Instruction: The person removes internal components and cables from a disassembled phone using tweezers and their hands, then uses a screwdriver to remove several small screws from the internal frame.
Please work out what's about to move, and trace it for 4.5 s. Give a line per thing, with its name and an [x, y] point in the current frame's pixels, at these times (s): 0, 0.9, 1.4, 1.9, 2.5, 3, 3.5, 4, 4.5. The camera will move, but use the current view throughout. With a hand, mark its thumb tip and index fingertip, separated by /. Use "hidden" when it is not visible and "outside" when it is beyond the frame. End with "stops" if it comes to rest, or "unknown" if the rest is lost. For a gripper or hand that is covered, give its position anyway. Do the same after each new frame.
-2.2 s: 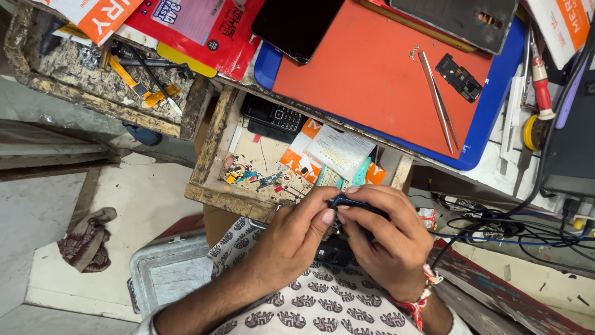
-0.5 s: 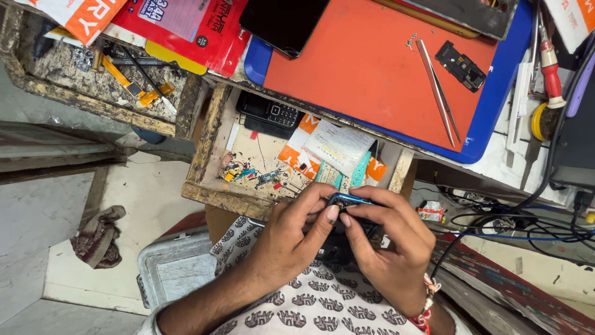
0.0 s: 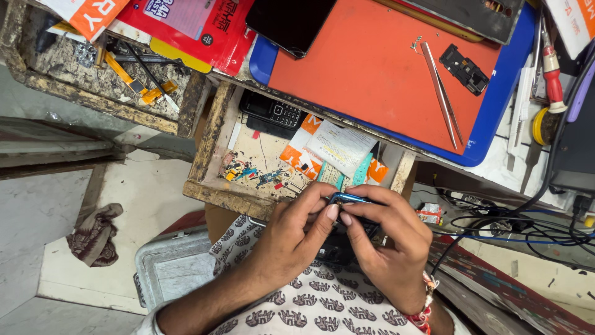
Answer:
left hand: [334, 209]/[337, 197] [331, 210]/[332, 201] [334, 215]/[338, 205] [331, 217]/[338, 210] [335, 220]/[340, 205] [335, 224]/[338, 211] [331, 224]/[337, 213] stops
right hand: [344, 215]/[351, 206] [352, 228]/[357, 213] [344, 220]/[354, 214] [343, 222]/[353, 214] [342, 220]/[357, 217] [346, 221]/[375, 220] [342, 222]/[372, 224] [347, 227]/[379, 234] [339, 233]/[369, 225]

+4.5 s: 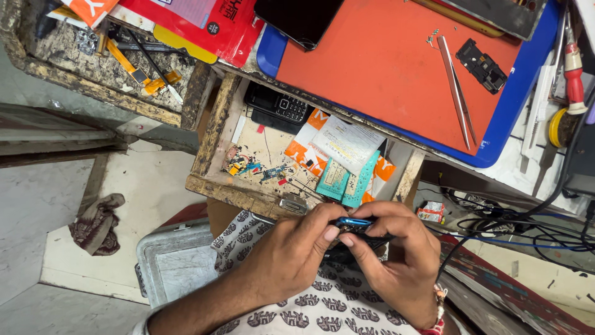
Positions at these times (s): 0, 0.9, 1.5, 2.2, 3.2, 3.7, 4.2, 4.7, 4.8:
blue opened phone frame: [349, 239] [352, 229] [373, 165] [396, 94] [386, 80] [381, 81] [379, 79] stops
left hand: [333, 229]/[341, 219] [349, 211]/[348, 184] [415, 207]/[445, 175] [404, 115]/[417, 99] [393, 156]/[408, 95] [404, 124]/[411, 108] [403, 136]/[415, 120] stops
right hand: [344, 235]/[376, 229] [385, 223]/[396, 191] [432, 204]/[460, 170] [413, 159]/[446, 148] [413, 147]/[438, 108] [412, 152]/[428, 117] [413, 157]/[429, 125] [418, 159]/[428, 125] [424, 160]/[428, 121]

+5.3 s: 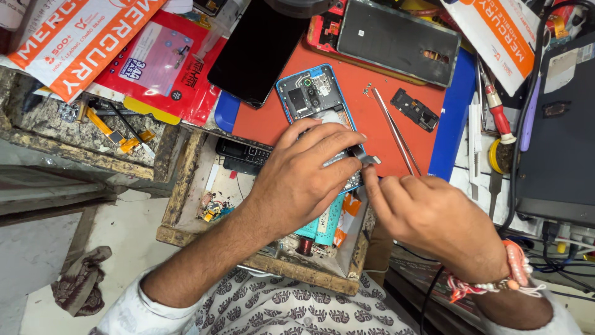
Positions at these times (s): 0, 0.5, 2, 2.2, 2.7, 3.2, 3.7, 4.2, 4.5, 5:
metal tweezers: [396, 131] [396, 131] [394, 125] [415, 131] [433, 212] [410, 215] [405, 217] [404, 218] [402, 219] [411, 221]
left hand: [347, 178]/[354, 165] [349, 178]/[352, 167] [342, 199]/[353, 178] [339, 199]/[349, 181] [330, 195]/[345, 179] [330, 195]/[342, 182] [330, 194]/[342, 180] [334, 197]/[344, 183] stops
right hand: [396, 200]/[374, 166] [375, 197]/[366, 167] [406, 147]/[421, 150] [426, 155]/[431, 137] [384, 188]/[398, 185] [369, 191]/[380, 186] [366, 192]/[377, 187] [369, 195]/[377, 188] [369, 193]/[375, 187] [371, 192]/[380, 187]

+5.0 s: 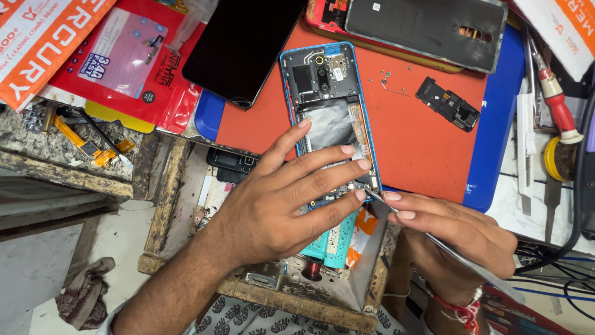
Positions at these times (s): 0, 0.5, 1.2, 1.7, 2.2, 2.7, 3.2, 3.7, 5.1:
metal tweezers: [443, 246] [445, 242] [453, 240] [469, 239] [451, 255] [411, 243] [402, 247] [389, 256] [414, 246]
left hand: [344, 215]/[357, 201] [345, 221]/[355, 200] [340, 218]/[355, 200] [340, 209]/[360, 192] [338, 206]/[361, 179] [343, 223]/[364, 184] [338, 220]/[361, 186] [341, 227]/[363, 186] [335, 200]/[361, 184]
right hand: [392, 208]/[404, 204] [390, 207]/[408, 204] [396, 204]/[408, 202] [412, 201]/[424, 204] [399, 210]/[419, 212] [400, 203]/[392, 192] [386, 212]/[381, 185] [389, 225]/[376, 196] [400, 204]/[390, 184]

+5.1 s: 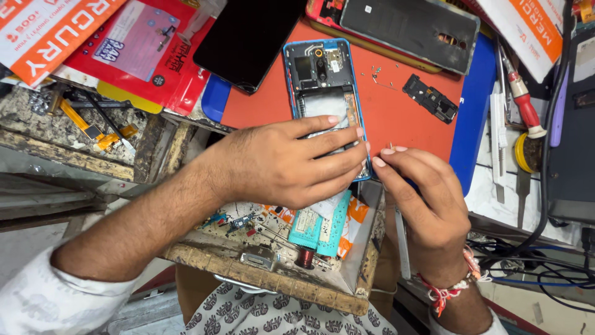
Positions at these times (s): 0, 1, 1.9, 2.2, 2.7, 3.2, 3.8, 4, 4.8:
blue opened phone frame: [327, 113] [331, 113] [339, 121] [346, 118] [344, 132] [346, 134] [351, 132] stops
metal tweezers: [399, 212] [511, 216] [513, 75] stops
black phone speaker module: [430, 99] [430, 99] [430, 96] [435, 95] [457, 89] [447, 124] [441, 155] [403, 173] [474, 157]
left hand: [330, 177]/[352, 160] [337, 172]/[357, 157] [371, 184]/[382, 156] [360, 187]/[396, 153] [389, 196]/[404, 128] [392, 199]/[408, 126] [419, 213]/[423, 118] [408, 168]/[410, 137] [381, 193]/[398, 152]
right hand: [387, 179]/[377, 158] [465, 159]/[480, 134] [442, 118]/[464, 95] [446, 120]/[465, 97] [484, 100]/[486, 101] [475, 129]/[475, 139] [471, 163]/[458, 167] [430, 185]/[427, 176] [435, 180]/[508, 120]

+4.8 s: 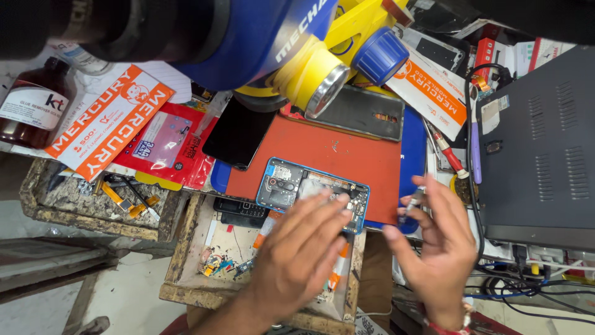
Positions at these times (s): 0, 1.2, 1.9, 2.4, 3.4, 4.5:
black phone speaker module: [413, 204] [375, 200] [353, 210] stops
left hand: [341, 242]/[347, 210] [344, 213]/[343, 177] [342, 235]/[347, 202] [341, 240]/[352, 195] [341, 237]/[358, 192] [332, 239]/[346, 208]
right hand: [384, 226]/[427, 176] [365, 229]/[384, 177] [347, 234]/[361, 202] [349, 248]/[362, 203] [348, 249]/[362, 206] [346, 248]/[343, 233]

